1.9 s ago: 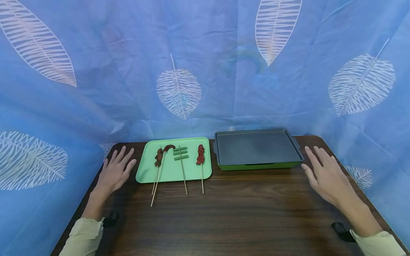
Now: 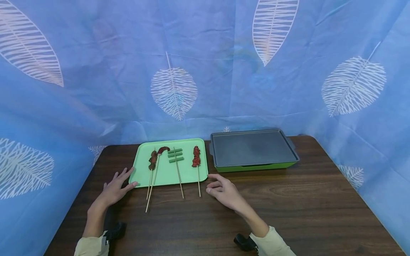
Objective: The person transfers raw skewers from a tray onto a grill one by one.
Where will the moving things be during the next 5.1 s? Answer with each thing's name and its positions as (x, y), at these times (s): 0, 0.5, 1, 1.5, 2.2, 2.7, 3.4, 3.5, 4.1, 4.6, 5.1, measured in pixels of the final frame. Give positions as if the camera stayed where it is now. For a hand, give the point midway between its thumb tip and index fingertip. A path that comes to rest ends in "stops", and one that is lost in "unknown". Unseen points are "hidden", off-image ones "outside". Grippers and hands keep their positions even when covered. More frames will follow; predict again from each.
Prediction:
red meat skewer: (197, 164) (197, 164) (196, 164) (194, 161) (204, 156) (217, 156) (228, 152) stops
right hand: (212, 183) (205, 181) (203, 182) (203, 183) (212, 181) (226, 180) (237, 174) (238, 174) (239, 173) (243, 168) (233, 171)

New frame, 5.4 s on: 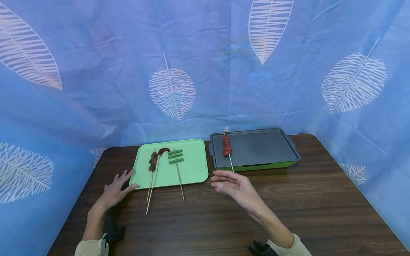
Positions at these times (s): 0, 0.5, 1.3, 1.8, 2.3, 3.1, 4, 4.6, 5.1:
green vegetable skewer: (177, 168) (177, 168) (177, 168) (177, 168) (177, 163) (191, 162) (223, 153) (242, 149) (246, 151)
right hand: (220, 179) (204, 184) (189, 185) (183, 186) (184, 186) (199, 187) (232, 179) (253, 172) (258, 172)

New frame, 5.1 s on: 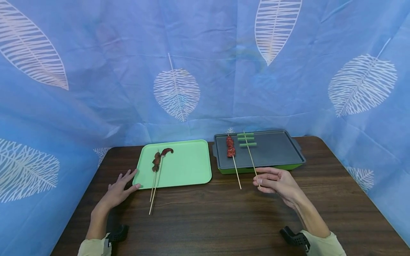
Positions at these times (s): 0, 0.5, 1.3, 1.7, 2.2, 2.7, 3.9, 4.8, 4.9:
right hand: (262, 174) (264, 175) (269, 165) (256, 169) (226, 192) (192, 200) (158, 193) (167, 192) (168, 192)

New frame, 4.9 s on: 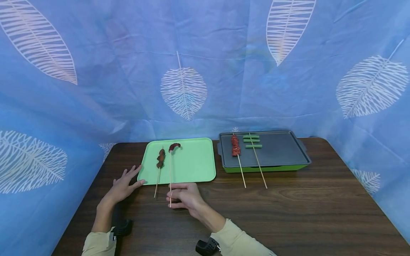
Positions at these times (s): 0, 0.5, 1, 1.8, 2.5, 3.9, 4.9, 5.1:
curved dark red tentacle skewer: (172, 167) (174, 163) (191, 164) (220, 160) (246, 149) (273, 155) (277, 158) (277, 158)
right hand: (173, 190) (180, 190) (197, 194) (228, 188) (256, 176) (285, 177) (294, 168) (290, 166)

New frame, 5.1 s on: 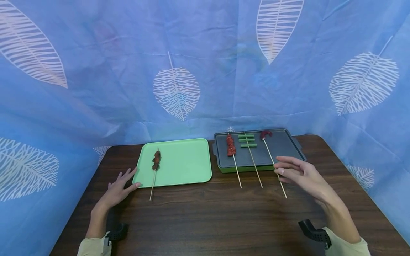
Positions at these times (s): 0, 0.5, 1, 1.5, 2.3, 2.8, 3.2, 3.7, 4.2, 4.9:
brown meat skewer: (156, 166) (156, 166) (156, 166) (156, 166) (156, 166) (155, 166) (154, 167) (160, 163) (169, 159) (194, 152)
right hand: (282, 164) (246, 170) (210, 171) (183, 183) (162, 184) (155, 184) (155, 185) (164, 184) (175, 183) (202, 178)

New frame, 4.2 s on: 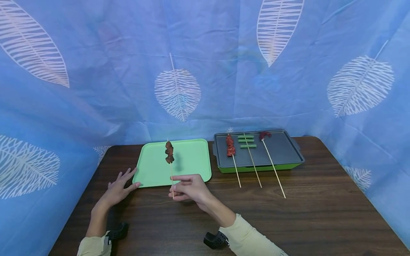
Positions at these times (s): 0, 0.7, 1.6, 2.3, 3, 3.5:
brown meat skewer: (170, 159) (195, 152) (230, 150) (256, 149) (282, 145) (284, 149)
right hand: (175, 182) (203, 177) (241, 177) (268, 174) (292, 167) (296, 169)

